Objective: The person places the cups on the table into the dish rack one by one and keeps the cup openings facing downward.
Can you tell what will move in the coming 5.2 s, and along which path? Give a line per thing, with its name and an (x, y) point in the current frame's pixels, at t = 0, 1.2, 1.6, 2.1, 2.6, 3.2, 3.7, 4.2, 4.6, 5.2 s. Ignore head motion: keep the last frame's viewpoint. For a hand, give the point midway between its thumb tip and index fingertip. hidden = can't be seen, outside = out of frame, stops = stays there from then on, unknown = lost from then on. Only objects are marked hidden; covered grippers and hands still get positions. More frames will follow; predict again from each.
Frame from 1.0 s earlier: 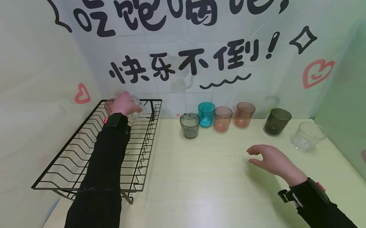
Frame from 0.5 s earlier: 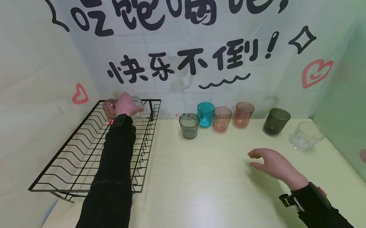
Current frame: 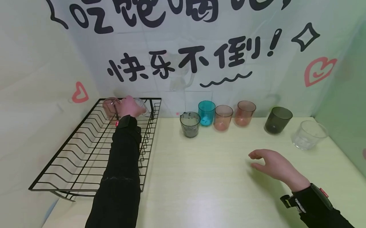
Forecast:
left hand: (138, 106) (137, 105) (139, 103) (137, 104) (137, 105) (139, 104) (140, 105) (138, 108) (138, 110) (140, 114)

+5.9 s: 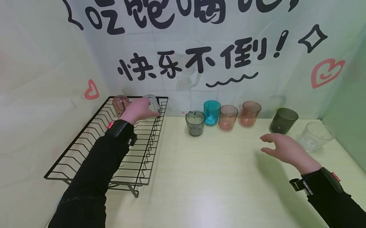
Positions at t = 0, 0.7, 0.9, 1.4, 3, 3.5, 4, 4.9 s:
large clear glass tumbler: (315, 136) (315, 136) (315, 136) (315, 136) (315, 136) (307, 138) (307, 139) (281, 139)
left hand: (153, 114) (159, 113) (160, 113) (163, 114) (174, 130) (174, 136) (174, 138) (176, 140)
right hand: (256, 144) (272, 139) (276, 137) (289, 132) (303, 140) (304, 139) (302, 138) (283, 140)

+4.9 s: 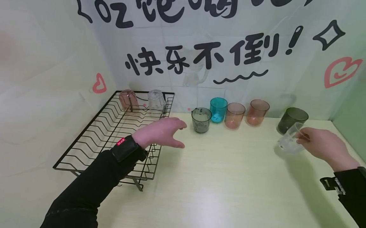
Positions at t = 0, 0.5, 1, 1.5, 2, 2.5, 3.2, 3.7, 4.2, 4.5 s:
large clear glass tumbler: (293, 139) (271, 139) (259, 137) (251, 134) (243, 131) (235, 128) (230, 123) (227, 120) stops
left hand: (182, 137) (186, 137) (188, 135) (191, 133) (196, 129) (204, 126) (213, 119) (216, 118) stops
right hand: (292, 141) (270, 139) (262, 138) (256, 134) (248, 132) (238, 128) (236, 125) (235, 122) stops

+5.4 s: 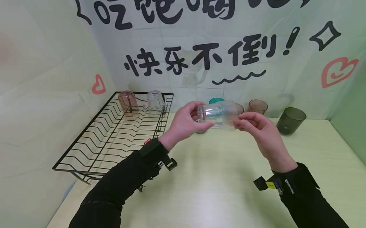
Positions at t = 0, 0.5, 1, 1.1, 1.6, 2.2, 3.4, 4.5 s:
large clear glass tumbler: (218, 115) (206, 111) (192, 109) (190, 108) (179, 106) (163, 104) (143, 105) (130, 108)
left hand: (206, 115) (196, 111) (182, 108) (180, 107) (170, 106) (155, 103) (139, 103) (128, 105)
right hand: (234, 120) (240, 122) (244, 123) (244, 124) (249, 127) (253, 128) (264, 131) (269, 132)

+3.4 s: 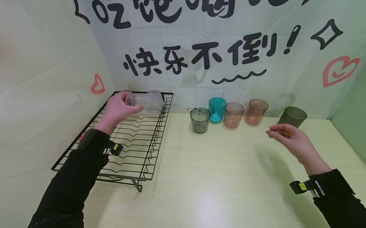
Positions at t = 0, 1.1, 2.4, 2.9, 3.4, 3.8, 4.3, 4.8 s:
large clear glass tumbler: (142, 104) (129, 107) (121, 111) stops
left hand: (138, 103) (127, 105) (123, 112) stops
right hand: (264, 131) (270, 132) (268, 136) stops

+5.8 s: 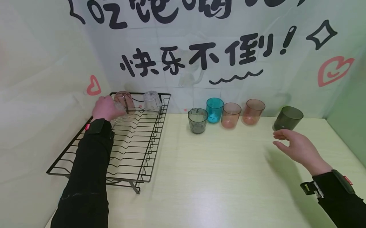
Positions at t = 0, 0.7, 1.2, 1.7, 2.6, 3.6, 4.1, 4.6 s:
left hand: (118, 108) (119, 104) (120, 104) (125, 102) (147, 101) (165, 111) (169, 117) (173, 123)
right hand: (267, 139) (270, 136) (274, 134) (277, 131) (282, 127) (283, 123) stops

